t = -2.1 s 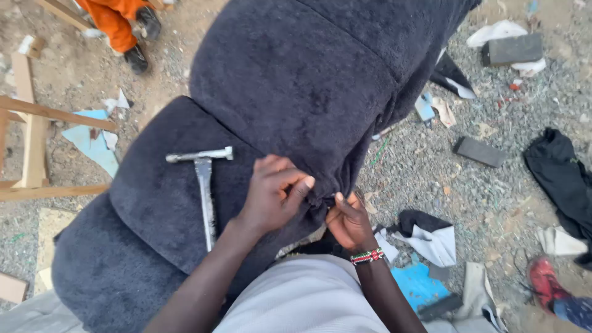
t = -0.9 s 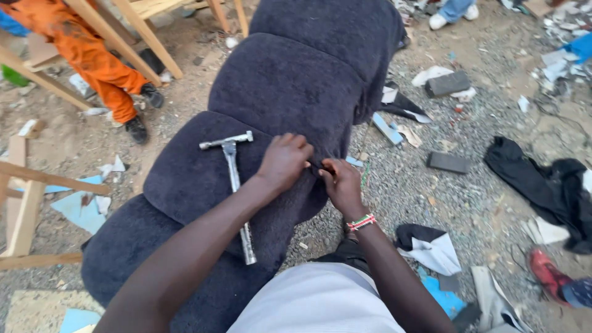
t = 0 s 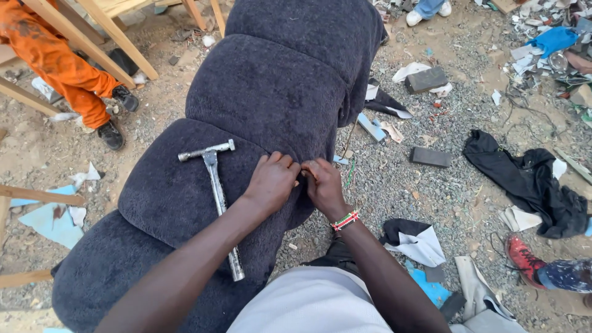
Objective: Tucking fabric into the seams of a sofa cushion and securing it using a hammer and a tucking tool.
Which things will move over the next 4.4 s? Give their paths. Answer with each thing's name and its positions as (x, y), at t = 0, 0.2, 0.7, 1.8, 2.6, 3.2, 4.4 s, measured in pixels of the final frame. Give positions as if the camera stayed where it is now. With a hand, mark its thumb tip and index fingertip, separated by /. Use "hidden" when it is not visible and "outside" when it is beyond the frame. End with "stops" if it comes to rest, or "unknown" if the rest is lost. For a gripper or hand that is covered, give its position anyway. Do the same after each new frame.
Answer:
left hand: (298, 183)/(294, 174) (299, 184)/(291, 177) (299, 177)/(300, 165) (308, 183)/(298, 185) (305, 191)/(299, 182) (262, 47)/(251, 37) (309, 208)/(308, 171)
right hand: (302, 170)/(299, 168) (312, 193)/(308, 192) (311, 174)/(308, 174) (306, 176)/(308, 167) (311, 180)/(308, 182) (313, 181)/(306, 178) (307, 198)/(310, 189)

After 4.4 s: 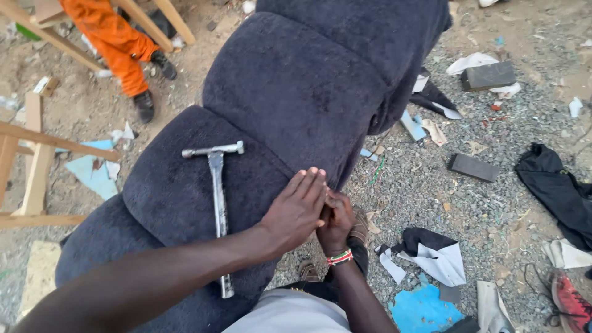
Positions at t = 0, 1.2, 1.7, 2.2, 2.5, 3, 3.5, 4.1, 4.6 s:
metal hammer: (219, 205) (346, 178) (387, 246) (411, 285) (368, 223) (372, 224) (362, 188) (368, 185) (381, 191)
left hand: (322, 225)/(326, 185) (297, 184)/(304, 174) (315, 211)/(325, 191) (318, 213)/(329, 196) (319, 218)/(329, 194) (316, 216)/(328, 196) (317, 218)/(326, 202) (325, 189)/(314, 186) (326, 179)/(316, 179)
right hand: (320, 215)/(326, 202) (329, 180)/(349, 137) unknown

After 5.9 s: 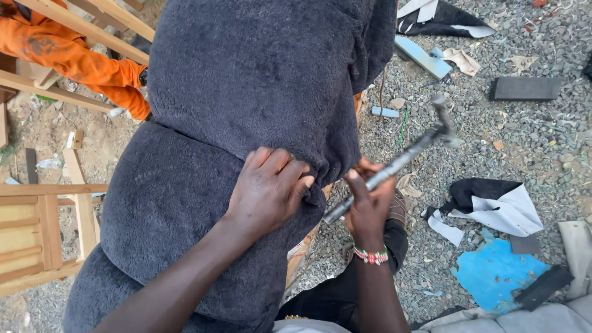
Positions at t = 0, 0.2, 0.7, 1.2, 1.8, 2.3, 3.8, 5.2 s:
metal hammer: (393, 166) (371, 190) (154, 254) (153, 268) stops
left hand: (315, 178)/(305, 171) (337, 227)/(331, 180) (166, 229)/(152, 222) (218, 226)/(207, 227) (297, 170)/(298, 170) (185, 87)/(154, 80) (305, 186)/(294, 193) (295, 185)/(291, 185)
right hand: (348, 173)/(369, 172) (319, 225)/(329, 216) (336, 180)/(354, 158) (308, 174)/(306, 172) (300, 174)/(303, 164) (300, 179)/(298, 175) (312, 184)/(309, 176) (330, 202)/(316, 192)

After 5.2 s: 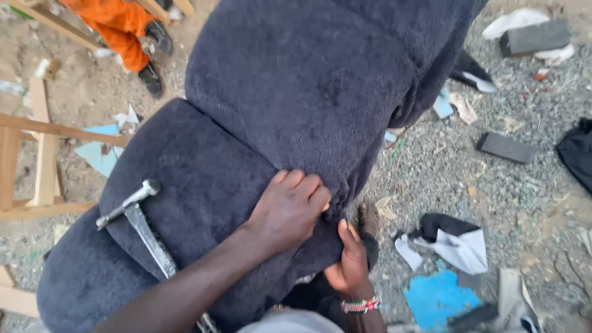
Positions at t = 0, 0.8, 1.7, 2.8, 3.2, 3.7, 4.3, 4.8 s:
left hand: (323, 201)/(319, 201) (356, 164)/(334, 176) (331, 179)/(321, 198) (325, 213)/(314, 206) (325, 186)/(317, 192) (330, 197)/(322, 211) (336, 225)/(333, 221) (342, 220)/(341, 201)
right hand: (342, 219)/(328, 205) (326, 215)/(324, 211) (350, 215)/(337, 204) (328, 202)/(329, 195) (335, 192)/(332, 195) (339, 212)/(332, 210) (338, 228)/(337, 230) (175, 266)/(194, 255)

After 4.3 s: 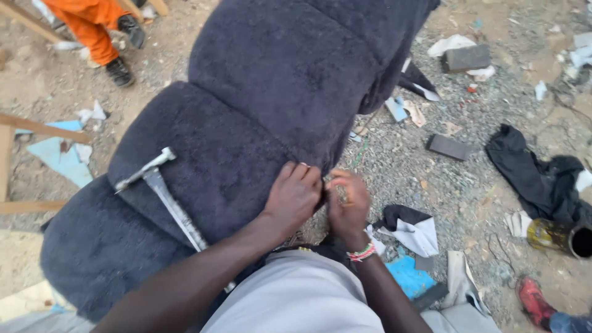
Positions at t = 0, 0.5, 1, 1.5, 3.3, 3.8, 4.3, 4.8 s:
metal hammer: (180, 206) (182, 203) (387, 168) (375, 198) hidden hidden (474, 269) (360, 170)
left hand: (322, 190)/(318, 188) (326, 188)/(324, 173) (312, 199)/(317, 179) (310, 205)/(313, 187) (312, 206)/(314, 192) (317, 203)/(317, 188) (318, 198)/(325, 180) (326, 164)/(322, 162)
right hand: (326, 185)/(325, 186) (188, 222)/(203, 215) (374, 188)/(365, 177) (369, 218)/(368, 231) unknown

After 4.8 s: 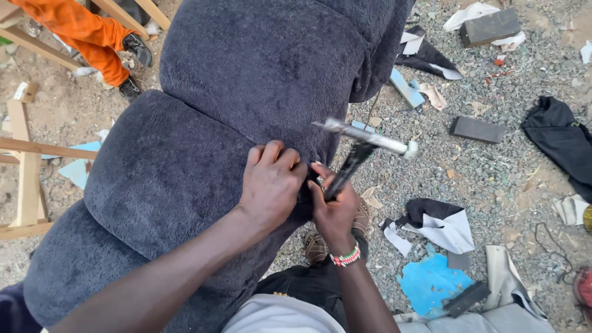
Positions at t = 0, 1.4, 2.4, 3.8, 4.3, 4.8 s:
metal hammer: (350, 166) (347, 200) (364, 208) hidden hidden hidden
left hand: (306, 163)/(302, 162) (307, 172)/(255, 105) (302, 186)/(260, 106) stops
right hand: (308, 182)/(322, 188) (312, 197)/(316, 196) (367, 234)/(368, 239) unknown

